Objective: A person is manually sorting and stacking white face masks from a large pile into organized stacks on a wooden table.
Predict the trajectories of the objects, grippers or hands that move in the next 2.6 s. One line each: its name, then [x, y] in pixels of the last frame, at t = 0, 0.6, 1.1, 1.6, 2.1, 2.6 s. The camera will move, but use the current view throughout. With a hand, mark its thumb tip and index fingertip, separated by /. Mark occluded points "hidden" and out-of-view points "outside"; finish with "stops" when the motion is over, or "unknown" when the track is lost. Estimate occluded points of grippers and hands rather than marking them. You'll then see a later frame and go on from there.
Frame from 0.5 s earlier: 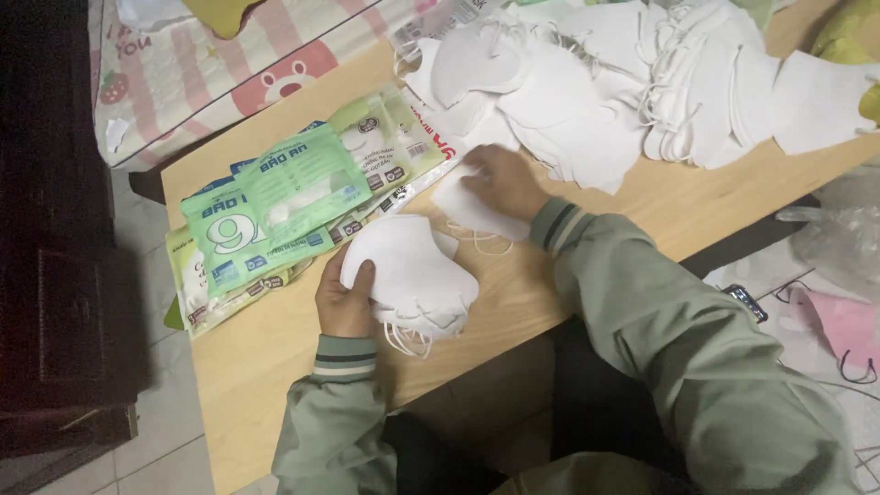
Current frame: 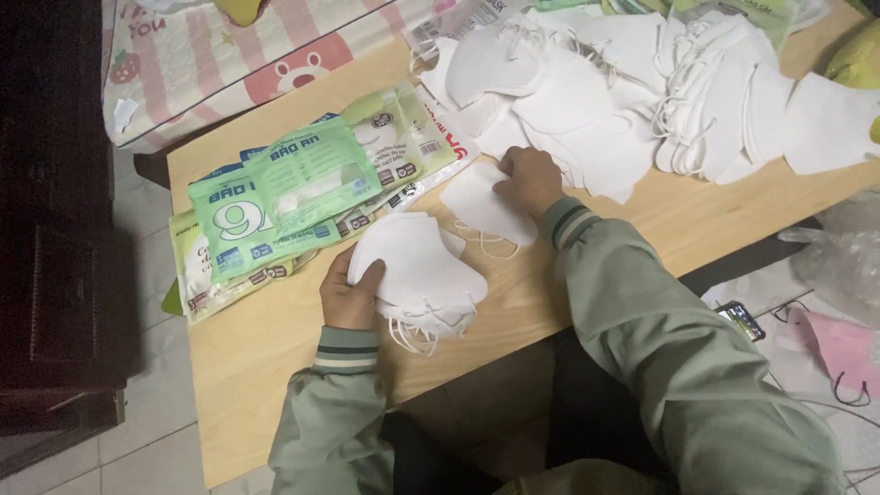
stack of white face masks: [418, 272] [410, 273] [428, 285] [414, 268] [423, 276] [400, 272]
single white face mask: [485, 203] [465, 184] [431, 239] [449, 196] [423, 249] [385, 245]
left hand: [376, 262]/[361, 243] [369, 261]/[344, 231] [365, 252]/[374, 242] [357, 254]/[361, 247] [363, 246]/[368, 240] [334, 251]/[337, 252]
right hand: [500, 187]/[505, 168] [493, 161]/[491, 134] [446, 201]/[441, 181] [473, 155]/[470, 148] [428, 208]/[427, 199] [422, 229]/[422, 206]

